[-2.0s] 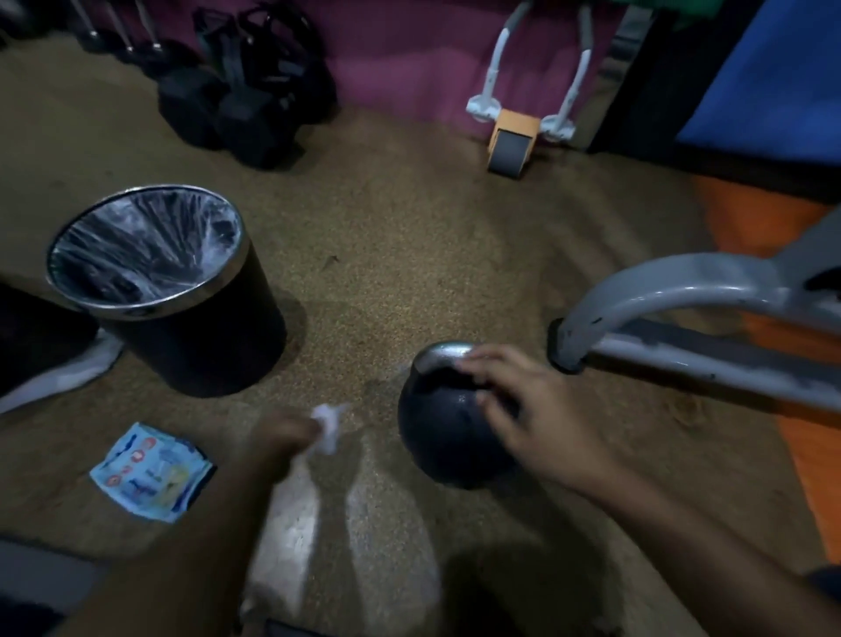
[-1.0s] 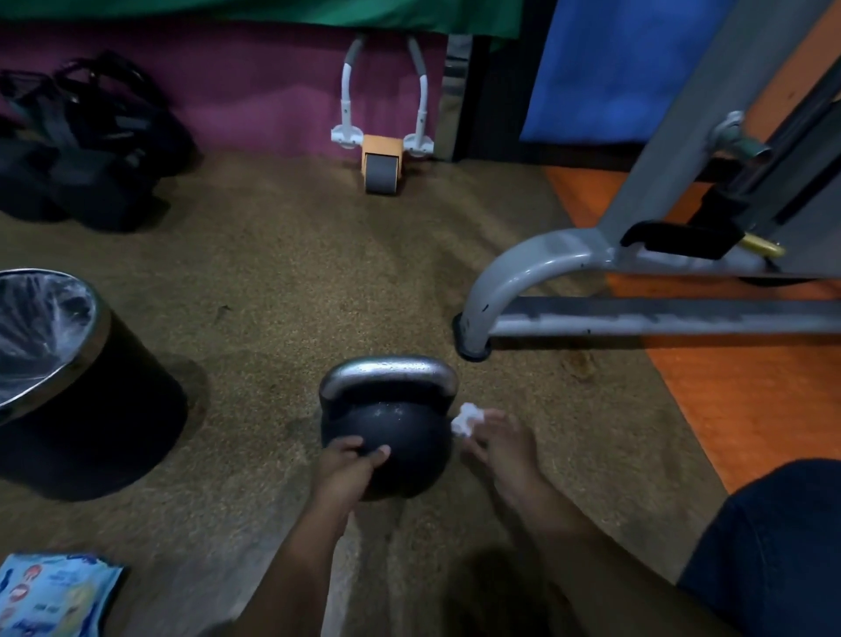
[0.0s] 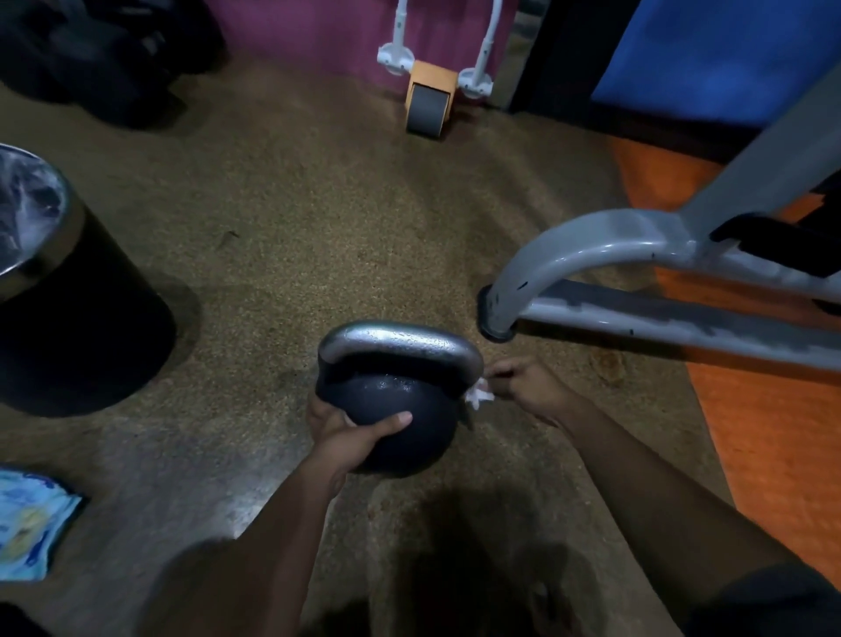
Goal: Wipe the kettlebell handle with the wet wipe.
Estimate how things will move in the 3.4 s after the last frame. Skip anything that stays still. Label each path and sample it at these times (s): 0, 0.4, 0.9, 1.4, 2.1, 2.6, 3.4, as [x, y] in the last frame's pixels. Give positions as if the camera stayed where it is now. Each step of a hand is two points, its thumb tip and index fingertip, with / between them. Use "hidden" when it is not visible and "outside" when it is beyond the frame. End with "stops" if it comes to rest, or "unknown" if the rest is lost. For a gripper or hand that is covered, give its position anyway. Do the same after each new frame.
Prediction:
white wet wipe: [478, 393] [469, 397] [470, 396] [470, 398] [460, 399] [473, 392] [456, 393]
right hand: [485, 388]/[475, 383] [477, 389]/[466, 380] [478, 392]/[462, 382] [476, 390]/[471, 378] [466, 398]/[470, 388] [472, 401]/[477, 388] [450, 400]/[456, 393]

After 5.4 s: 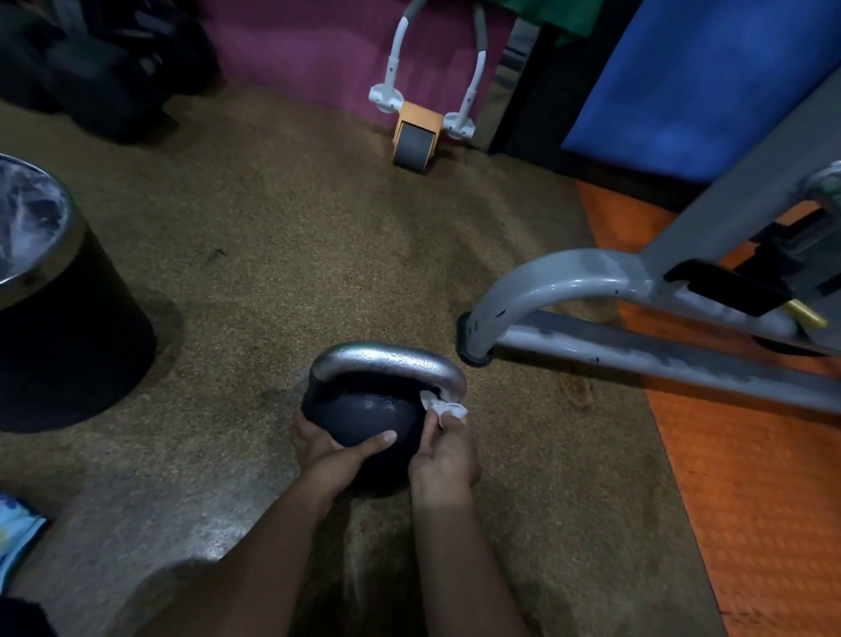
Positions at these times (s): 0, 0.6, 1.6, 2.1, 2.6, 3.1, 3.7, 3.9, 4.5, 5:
white wet wipe: [444, 407] [448, 405] [457, 407] [466, 405] [469, 397] [426, 392] [428, 394] [426, 397] [468, 376] [468, 390]
right hand: [437, 416]/[442, 416] [450, 411]/[454, 398] [461, 400]/[454, 386] [467, 390]/[461, 381] [461, 383]/[451, 377] [443, 376]/[429, 379] [445, 372]/[430, 380] [442, 376]/[424, 387] [462, 372]/[446, 375] [470, 383]/[457, 368]

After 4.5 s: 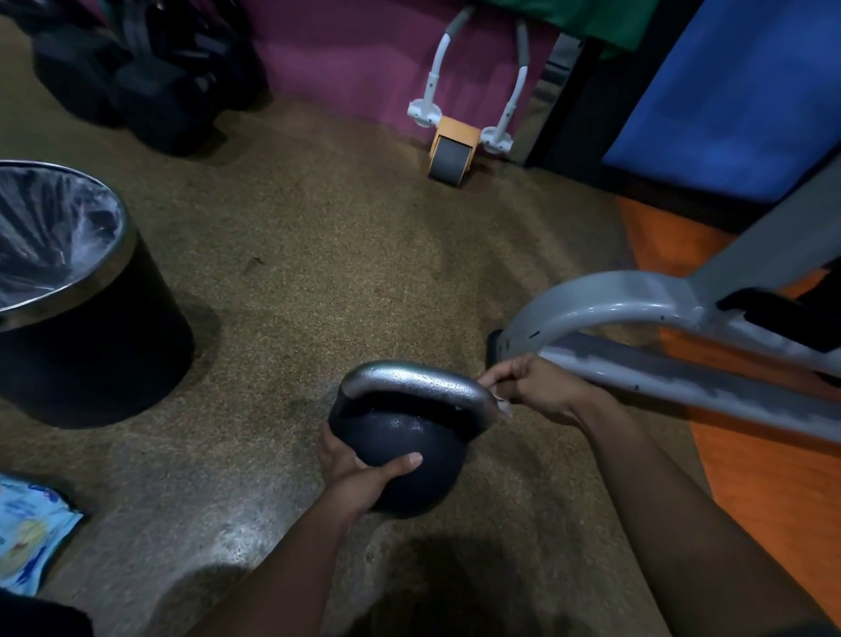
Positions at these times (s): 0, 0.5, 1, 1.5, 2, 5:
white wet wipe: [501, 401] [500, 415] [487, 430] [481, 429] [483, 425] [465, 425]
right hand: [494, 396]/[477, 398] [502, 408]/[489, 392] [493, 425]/[492, 409] [487, 436]/[490, 417] [492, 431]/[499, 412] [470, 434]/[464, 424]

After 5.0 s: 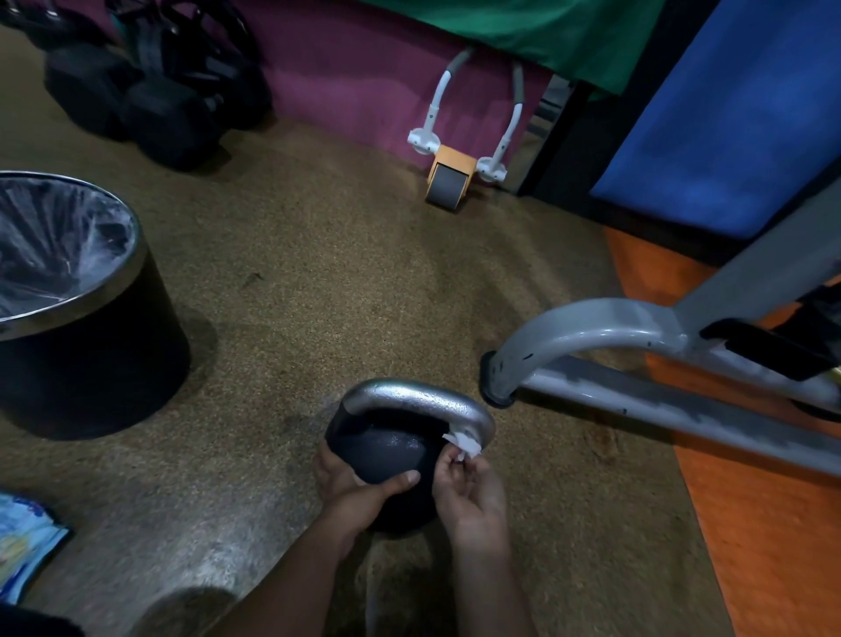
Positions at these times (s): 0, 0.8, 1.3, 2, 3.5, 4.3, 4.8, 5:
white wet wipe: [463, 444] [471, 439] [483, 436] [490, 430] [485, 428] [485, 409] [491, 419] [488, 410]
right hand: [467, 453]/[461, 442] [479, 446]/[472, 434] [491, 436]/[498, 425] [496, 447]/[499, 424] [493, 436]/[497, 417] [495, 410]/[486, 395] [503, 407]/[486, 400] [494, 401]/[479, 400]

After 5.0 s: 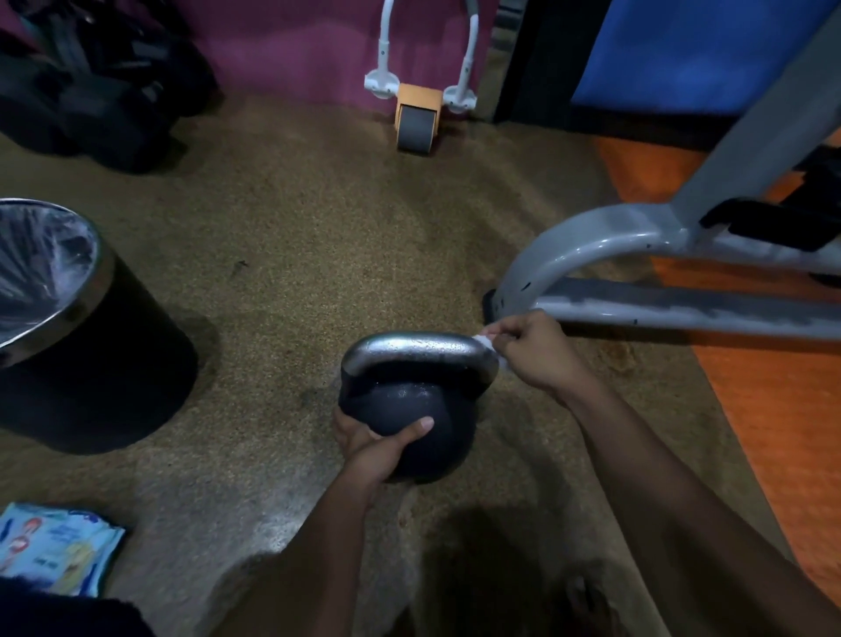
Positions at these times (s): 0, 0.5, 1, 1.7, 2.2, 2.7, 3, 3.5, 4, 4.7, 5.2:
right hand: [491, 335]/[477, 337] [491, 331]/[480, 339] [478, 335]/[465, 346] [473, 345]/[466, 363] [461, 337]/[457, 352] [477, 340]/[463, 352] [485, 336]/[469, 345] [490, 332]/[467, 345] [496, 337]/[476, 333] [497, 351]/[477, 334] [491, 352]/[474, 331]

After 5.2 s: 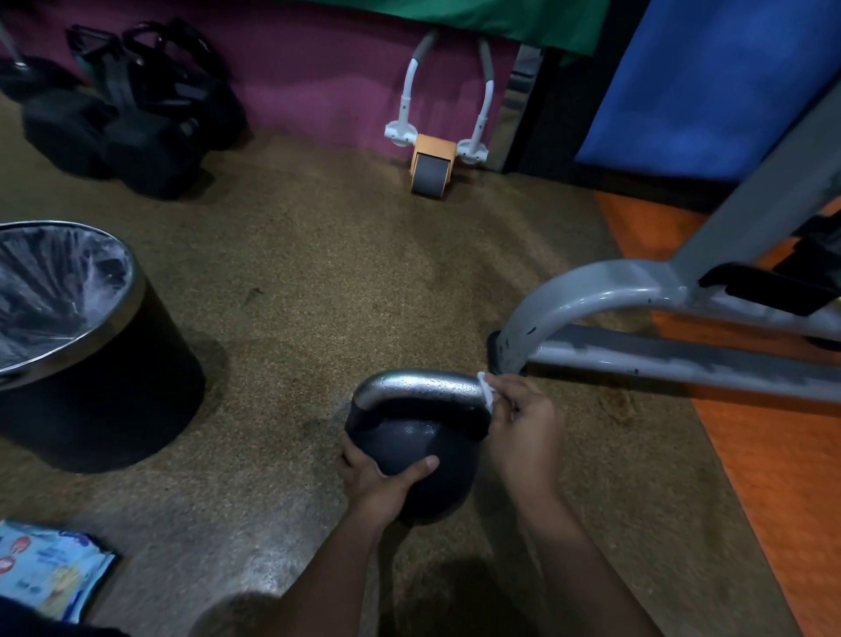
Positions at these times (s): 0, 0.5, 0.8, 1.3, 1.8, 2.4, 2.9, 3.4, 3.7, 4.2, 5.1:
white wet wipe: [486, 390] [482, 398] [482, 393] [492, 423] [478, 425] [480, 423] [475, 421] [480, 407] [464, 396] [475, 399] [478, 395]
left hand: [438, 457]/[349, 420] [433, 460]/[345, 423] [433, 460]/[341, 423] [416, 453]/[340, 424] [418, 454]/[342, 422] [424, 454]/[345, 420] [422, 453]/[344, 421] stops
right hand: [501, 395]/[484, 373] [494, 407]/[481, 385] [493, 402]/[483, 381] [506, 406]/[485, 404] [481, 423]/[472, 408] [475, 426]/[461, 411] [470, 414]/[459, 400] [489, 412]/[497, 389] [464, 408]/[467, 384] [474, 414]/[476, 389] [493, 398]/[480, 372]

